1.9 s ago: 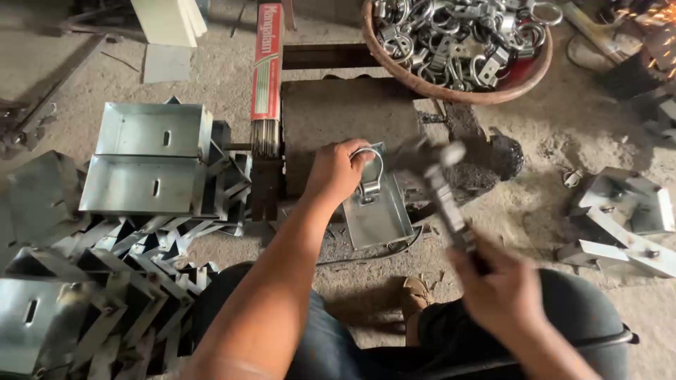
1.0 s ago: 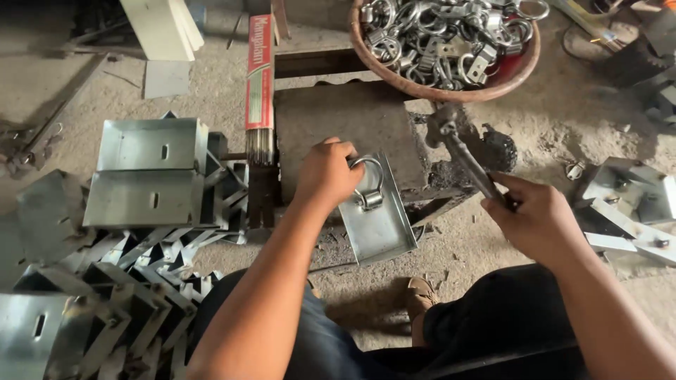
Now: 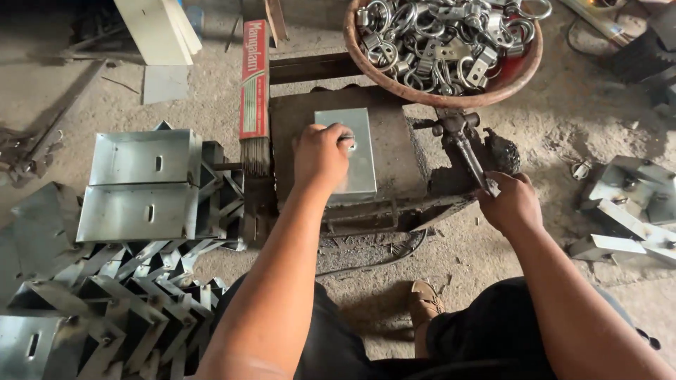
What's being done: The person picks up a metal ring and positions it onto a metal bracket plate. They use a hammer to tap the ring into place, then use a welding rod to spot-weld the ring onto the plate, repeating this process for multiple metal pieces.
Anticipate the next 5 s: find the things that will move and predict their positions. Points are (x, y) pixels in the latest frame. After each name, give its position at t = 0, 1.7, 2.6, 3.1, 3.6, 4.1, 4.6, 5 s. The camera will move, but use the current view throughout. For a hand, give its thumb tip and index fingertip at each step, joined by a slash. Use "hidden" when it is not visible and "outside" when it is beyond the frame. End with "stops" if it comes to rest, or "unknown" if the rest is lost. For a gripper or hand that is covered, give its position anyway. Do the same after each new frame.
black welding electrode holder with rod and cable: hidden hidden (511, 176) (427, 199) (420, 201) (422, 207) (422, 199) (419, 198)
left hand: (349, 144)/(348, 138) (333, 143)/(333, 139) (332, 141)/(330, 137) (332, 140)/(331, 136) (333, 141)/(332, 136) (329, 151)/(331, 134) (333, 141)/(333, 135) (336, 140)/(335, 135)

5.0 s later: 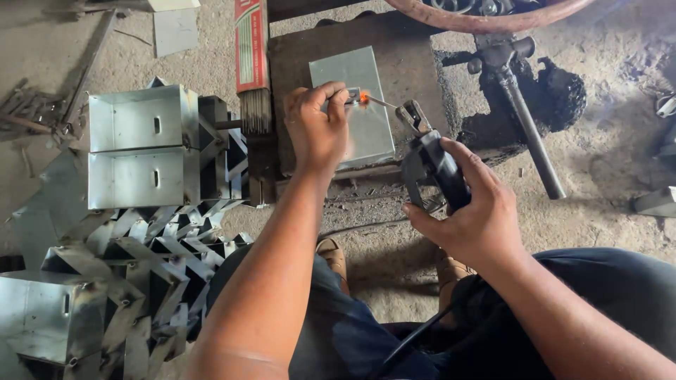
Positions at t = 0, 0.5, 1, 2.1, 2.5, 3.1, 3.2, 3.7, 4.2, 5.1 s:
galvanized metal tray with ring fitting: (352, 107) (354, 105) (351, 101) (350, 105) (349, 105) (350, 107) (348, 107) (336, 124) (320, 114) (317, 124)
black welding electrode holder with rod and cable: (437, 164) (437, 162) (432, 158) (435, 155) (434, 156) (448, 147) (467, 133) (516, 105) (548, 112) (659, 164)
left hand: (342, 95)/(340, 88) (343, 96)/(340, 87) (342, 85)/(340, 78) (340, 95)/(337, 89) (341, 95)/(338, 88) (338, 96)/(336, 88) (338, 97)/(336, 90) (361, 159)/(288, 139) (332, 152)/(283, 143) (256, 202)/(355, 176)
right hand: (412, 210)/(444, 139) (409, 205)/(439, 135) (403, 202)/(436, 132) (410, 197)/(446, 136) (408, 197)/(443, 135) (419, 188)/(462, 127) (433, 173)/(480, 116) (476, 130)/(524, 74) (507, 125)/(550, 72) outside/(650, 131)

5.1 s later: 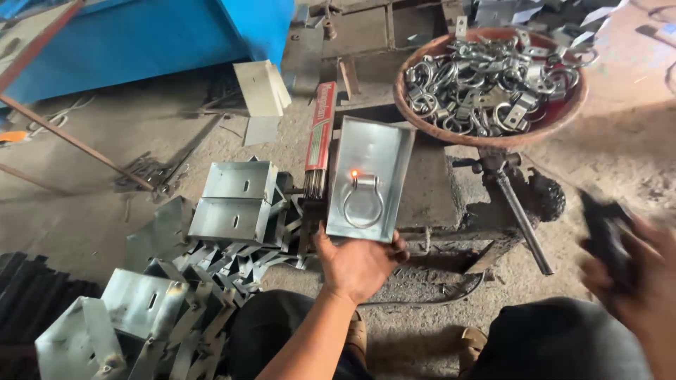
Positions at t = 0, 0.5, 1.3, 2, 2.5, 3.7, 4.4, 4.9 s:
galvanized metal tray with ring fitting: (368, 179) (402, 201) (412, 187) (389, 168) (386, 166) (386, 162) (387, 181) (389, 177)
steel ball-peen hammer: (513, 206) (513, 206) (513, 206) (507, 184) (505, 190) (456, 166) (506, 186) (512, 181)
black welding electrode holder with rod and cable: (610, 237) outside stops
left hand: (316, 224)/(388, 219) (343, 229)/(410, 239) (374, 199)/(375, 200) (391, 199)/(390, 198) (390, 193)/(382, 198) (384, 188)/(386, 190) (391, 211)/(404, 201) (396, 204)/(402, 201)
right hand: (650, 226)/(616, 222) outside (438, 171)/(455, 168) (506, 202)/(537, 185) (501, 206)/(524, 199) (462, 207)/(465, 180) (519, 210)/(518, 185) (515, 211)/(526, 187)

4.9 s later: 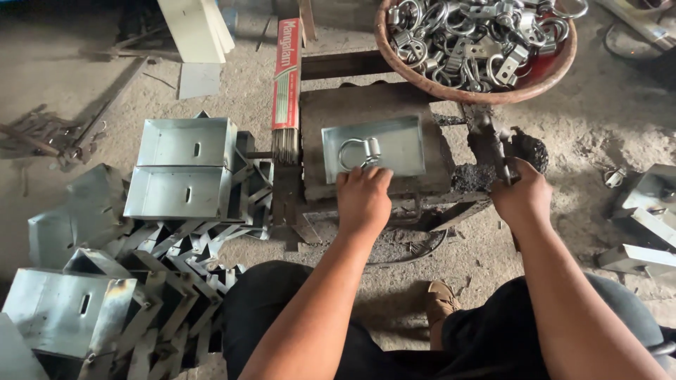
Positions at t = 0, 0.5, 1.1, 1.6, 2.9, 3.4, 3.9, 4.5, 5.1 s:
galvanized metal tray with ring fitting: (373, 149) (365, 132) (357, 131) (357, 151) (375, 132) (378, 155) (378, 158) (427, 193) (425, 193)
steel ball-peen hammer: (496, 153) (515, 153) (545, 154) (496, 167) (503, 164) (517, 171) (529, 169) (563, 175) (487, 217)
left hand: (382, 180)/(388, 176) (370, 164)/(367, 164) (349, 175)/(366, 162) (373, 182)/(381, 171) (367, 176)/(378, 164) (396, 178)/(392, 173) (351, 159)/(335, 132) (392, 184)/(380, 154) (396, 187)/(383, 169)
right hand: (499, 184)/(509, 159) (537, 175)/(575, 120) (523, 177)/(536, 147) (502, 195)/(510, 165) (497, 192)/(496, 178) (521, 195)/(529, 173) (512, 175)/(523, 168) (543, 178)/(546, 185) (475, 225)/(474, 225)

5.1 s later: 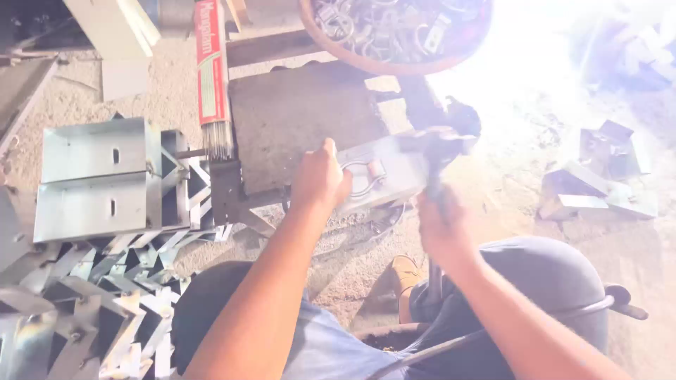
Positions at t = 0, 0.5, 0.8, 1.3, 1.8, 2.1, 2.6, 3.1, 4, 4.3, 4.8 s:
galvanized metal tray with ring fitting: (375, 174) (384, 171) (384, 172) (377, 177) (341, 139) (306, 141) (316, 138) stops
steel ball-peen hammer: (436, 190) (452, 195) (420, 204) (436, 198) (455, 144) (435, 139) (482, 150) stops
black welding electrode holder with rod and cable: (623, 302) (623, 302) (623, 302) (623, 302) (623, 302) (623, 302) hidden hidden (445, 146) (428, 146) (420, 154)
left hand: (345, 172)/(330, 155) (354, 168)/(346, 148) (354, 167)/(346, 153) (354, 169)/(346, 153) (308, 175)/(294, 160) (284, 186)/(271, 166) (285, 168)/(270, 153) (308, 179)/(299, 166) (353, 284)/(348, 266) (366, 286)/(362, 264) (366, 287)/(360, 265)
right hand: (425, 200)/(425, 200) (436, 214)/(438, 206) (417, 223)/(420, 215) (423, 219)/(429, 217) (462, 160)/(456, 139) (439, 155)/(438, 135) (525, 165)/(531, 151) unknown

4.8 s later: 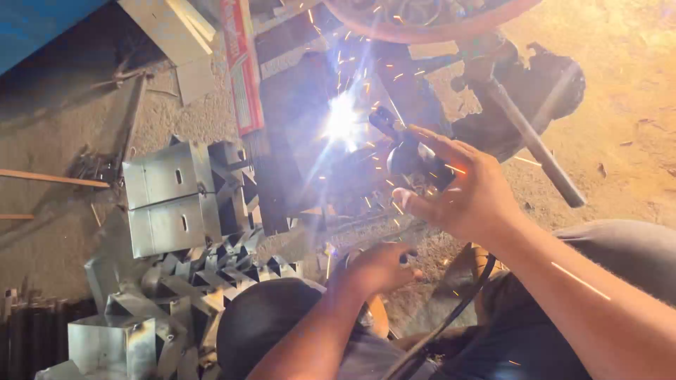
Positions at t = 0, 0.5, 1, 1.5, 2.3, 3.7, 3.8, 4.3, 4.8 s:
black welding electrode holder with rod and cable: (418, 156) (411, 164) (410, 165) (357, 183) (262, 217) (232, 227) (235, 228) (151, 246) hidden
left hand: (417, 276)/(413, 249) (415, 280)/(410, 250) (417, 280)/(414, 256) (416, 284)/(415, 257) (425, 293)/(436, 272) (420, 290)/(429, 268) (421, 291)/(428, 267) (421, 283)/(426, 257) (309, 171)/(248, 103)
right hand: (400, 201)/(411, 129) (396, 200)/(409, 131) (396, 203)/(411, 136) (398, 187)/(413, 142) (355, 216)/(339, 183) (353, 208)/(335, 177) (352, 209)/(333, 180) (380, 173)/(382, 126) unknown

